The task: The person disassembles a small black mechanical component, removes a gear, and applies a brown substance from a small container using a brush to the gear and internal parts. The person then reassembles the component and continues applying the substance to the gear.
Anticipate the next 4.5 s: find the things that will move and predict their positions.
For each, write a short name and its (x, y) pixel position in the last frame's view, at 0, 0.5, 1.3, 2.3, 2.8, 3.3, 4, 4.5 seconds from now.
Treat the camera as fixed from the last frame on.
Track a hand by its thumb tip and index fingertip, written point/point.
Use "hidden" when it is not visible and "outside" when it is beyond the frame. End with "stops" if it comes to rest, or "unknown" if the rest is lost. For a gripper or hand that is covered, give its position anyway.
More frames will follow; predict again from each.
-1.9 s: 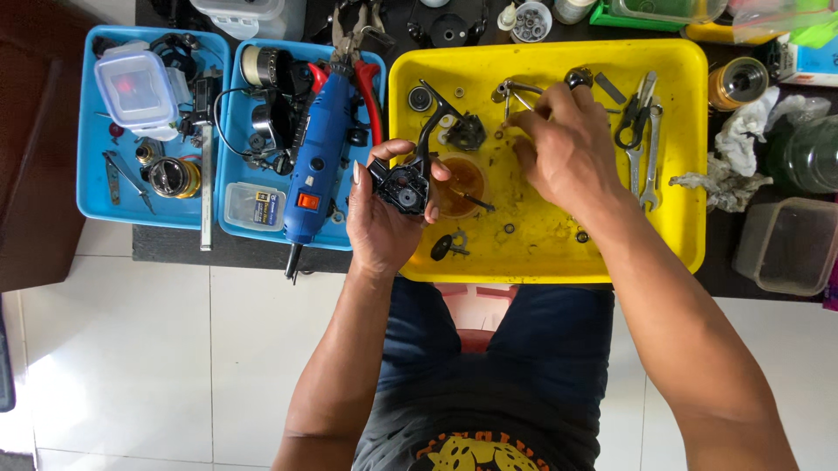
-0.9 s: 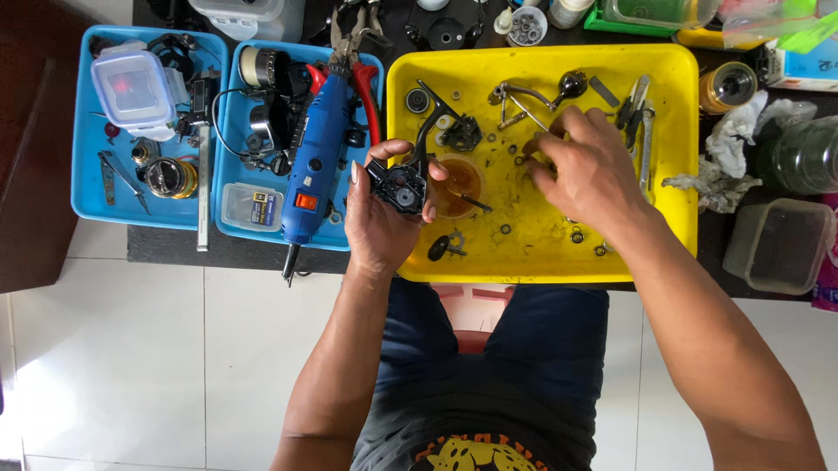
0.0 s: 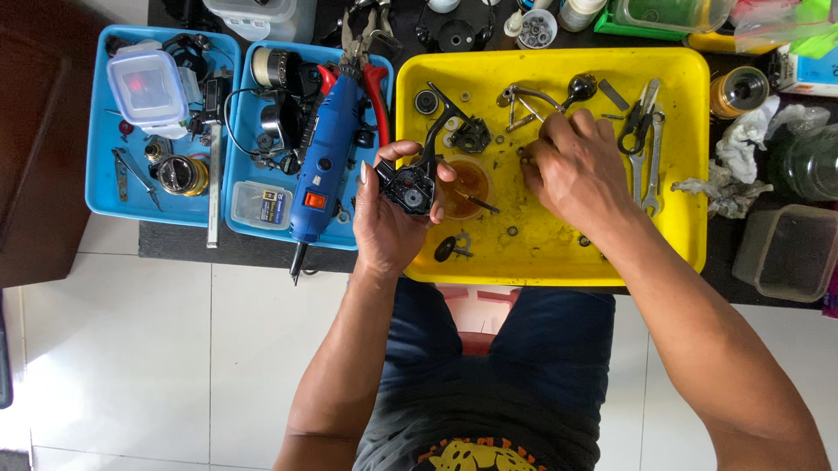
black fishing reel body: (412, 182) (417, 178) (415, 186) (421, 184) (424, 186) (425, 184) (424, 181) (431, 180)
small metal gear: (522, 153) (499, 172) hidden hidden hidden hidden hidden hidden
left hand: (362, 168)/(412, 144) (369, 169)/(411, 143) (382, 174)/(419, 147) (388, 174)/(425, 145) (394, 173)/(432, 144) (398, 170)/(432, 142) (392, 169)/(432, 140) (400, 166)/(440, 142)
right hand: (529, 163)/(539, 157) (505, 181)/(519, 170) (430, 180)/(428, 176) (437, 193)/(443, 189) (437, 193)/(433, 184) (434, 190)/(433, 184) (448, 231)/(420, 211) (443, 242)/(405, 207)

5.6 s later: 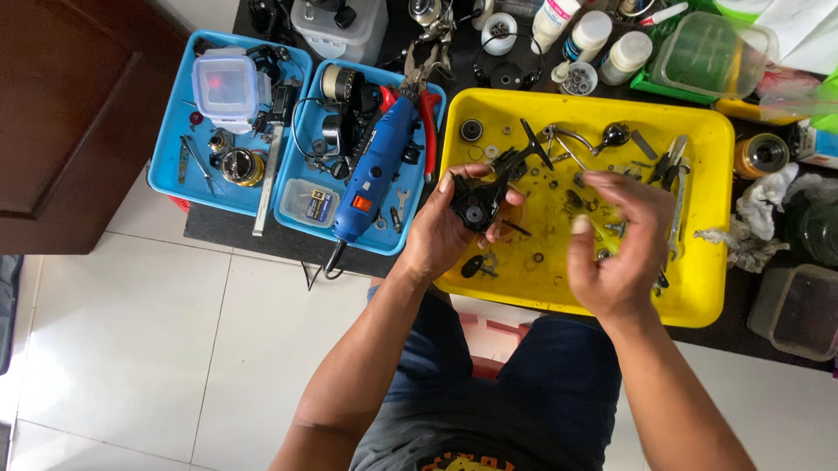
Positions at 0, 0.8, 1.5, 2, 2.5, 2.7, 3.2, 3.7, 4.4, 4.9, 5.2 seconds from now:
black fishing reel body: (478, 200) (474, 202) (475, 200) (471, 198) (467, 190) (464, 186) (460, 185) (460, 188) stops
small oil bottle with white nozzle: (560, 73) (560, 73) (560, 73) (560, 73) (560, 73) (560, 73) (564, 68) (524, 180) (500, 187) (497, 187) (508, 172)
left hand: (447, 178)/(490, 166) (442, 180)/(488, 164) (441, 188)/(491, 162) (443, 189)/(486, 159) (438, 180)/(475, 146) (437, 179)/(469, 145) (434, 174)/(466, 151) (436, 181)/(464, 163) (440, 178)/(471, 174) (438, 176)/(471, 172) (433, 176)/(469, 163)
right hand: (584, 220)/(600, 184) (613, 224)/(626, 205) (621, 224)/(636, 206) (622, 223)/(636, 205) (615, 219)/(628, 197) (595, 159)/(604, 132) (547, 79)/(572, 71) (521, 198)/(527, 173) (488, 201)/(491, 176) (487, 202)/(492, 174) (507, 190)/(505, 164)

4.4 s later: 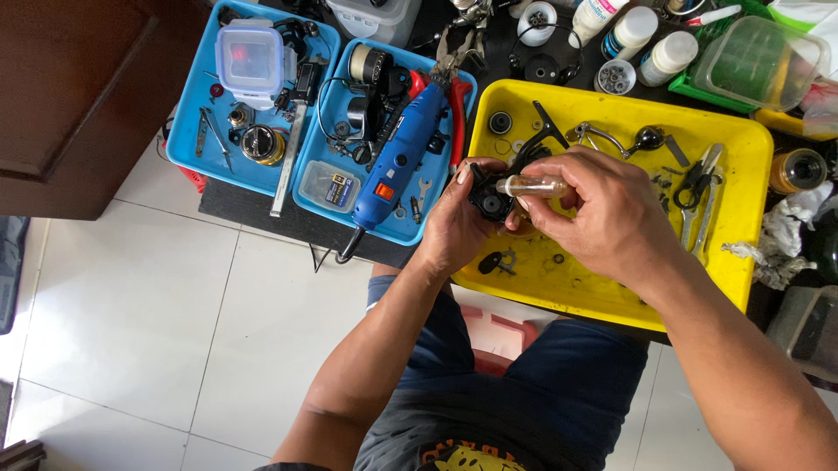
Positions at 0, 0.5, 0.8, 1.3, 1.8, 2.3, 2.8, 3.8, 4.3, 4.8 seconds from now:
small oil bottle with white nozzle: (537, 187) (533, 187) (548, 172) (633, 71) (576, 112) (574, 121) stops
left hand: (472, 173)/(503, 171) (470, 171)/(504, 168) (464, 170)/(501, 158) (456, 166)/(493, 147) (457, 163)/(496, 144) (456, 167)/(496, 145) (463, 165)/(516, 153) (460, 168)/(507, 147) (450, 166)/(497, 145) (450, 166)/(495, 145)
right hand: (522, 200)/(528, 175) (520, 201)/(528, 172) (544, 191)/(543, 164) (616, 100)/(627, 81) (566, 129)/(582, 111) (559, 134)/(581, 110) (689, 218)/(702, 210) (647, 233)/(667, 205) (540, 225)/(556, 233) (536, 219)/(543, 214)

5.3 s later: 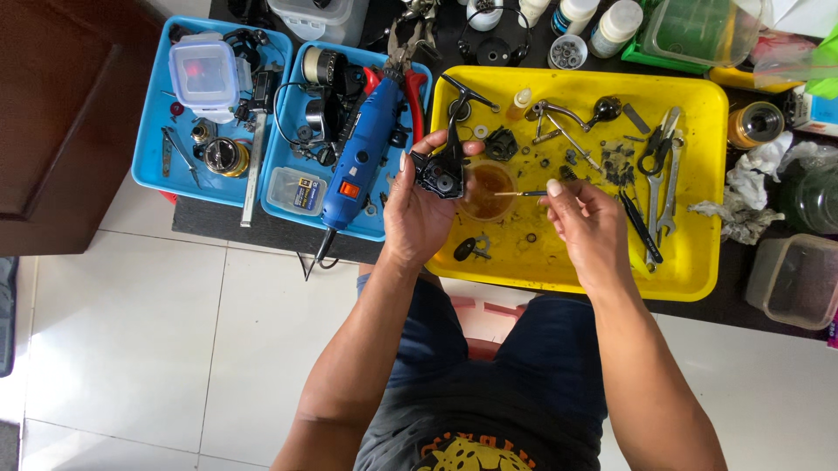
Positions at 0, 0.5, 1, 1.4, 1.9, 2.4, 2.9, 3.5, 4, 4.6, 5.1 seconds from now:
black fishing reel body: (443, 170) (451, 172) (454, 171) (455, 174) (453, 173) (454, 172) (452, 175) (454, 174) (453, 175) (475, 180) (574, 200)
thin black-handled brush: (522, 194) (497, 196) (492, 192) (492, 193) (483, 201) (480, 197) (472, 206) (476, 199) (476, 203) (531, 206) (625, 229)
left hand: (404, 159)/(444, 130) (418, 163)/(453, 132) (425, 166)/(457, 133) (427, 165)/(459, 132) (423, 165)/(458, 132) (422, 162)/(461, 130) (418, 165)/(458, 133) (421, 163)/(461, 130) (419, 163)/(459, 131) (449, 159)/(497, 148) (547, 160)/(612, 172)
right hand: (551, 191)/(543, 201) (526, 206)/(523, 194) (498, 194)/(499, 187) (495, 195)/(496, 186) (489, 209)/(489, 200) (489, 210)/(488, 205) (483, 218)/(481, 206) (485, 208)/(488, 200) (488, 213)/(487, 209) (555, 216)/(555, 210) (641, 247)/(661, 244)

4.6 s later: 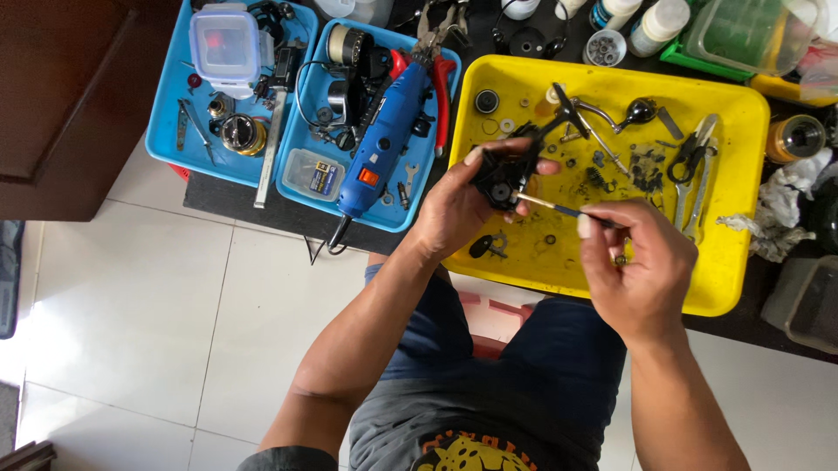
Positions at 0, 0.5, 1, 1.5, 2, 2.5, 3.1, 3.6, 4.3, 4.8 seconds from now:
black fishing reel body: (504, 177) (608, 204) (642, 192) (550, 118) (535, 115) (491, 117) (525, 124) (558, 131) stops
thin black-handled brush: (559, 208) (663, 238) (665, 236) (562, 195) (513, 190) (514, 180) (585, 150) (592, 145) (596, 163) (576, 160)
left hand: (480, 152)/(530, 145) (582, 160)/(651, 178) (626, 147)/(688, 168) (518, 77)/(589, 83) (499, 78)/(574, 77) (453, 85)/(519, 75) (492, 83)/(564, 83) (526, 82)/(602, 88) (529, 94)/(601, 96) (532, 93)/(602, 97)
right hand: (587, 220)/(587, 214) (678, 259)/(701, 258) (669, 255)/(695, 256) (556, 200)/(565, 191) (509, 191)/(523, 184) (513, 181)/(516, 175) (606, 153)/(605, 144) (614, 150)/(603, 140) (605, 168)/(593, 158) (585, 174)/(578, 156)

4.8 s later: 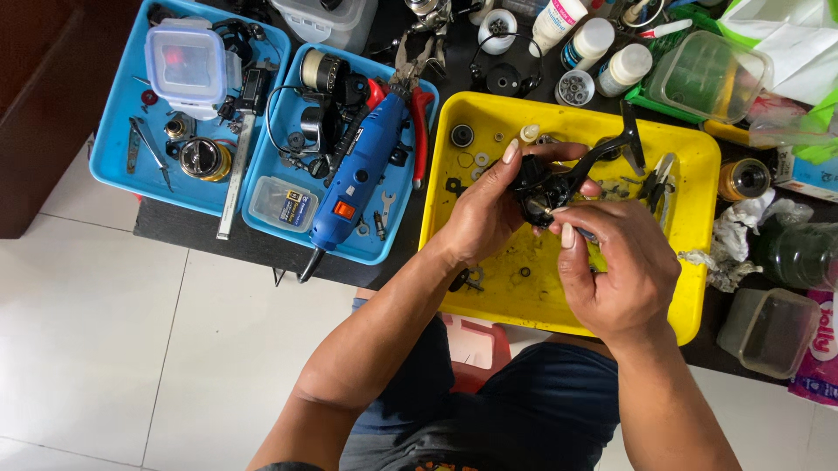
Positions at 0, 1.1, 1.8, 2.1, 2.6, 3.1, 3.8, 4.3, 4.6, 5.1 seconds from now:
black fishing reel body: (545, 188) (533, 185) (488, 158) (490, 159) (501, 168) (506, 171) (512, 173) stops
thin black-handled brush: (563, 218) (573, 217) (504, 227) (513, 230) (541, 229) (548, 192) (543, 204) (542, 206) stops
left hand: (517, 145)/(583, 151) (507, 143)/(571, 148) (449, 126)/(507, 106) (455, 127)/(512, 110) (465, 137)/(524, 115) (471, 138)/(529, 115) (472, 135)/(534, 118) (478, 138)/(537, 120) stops
right hand: (573, 234)/(564, 213) (592, 227)/(581, 214) (505, 230)/(502, 224) (512, 231)/(514, 225) (572, 213)/(553, 219) (569, 197)/(558, 181) (546, 209)/(535, 191) (544, 215)/(531, 196) stops

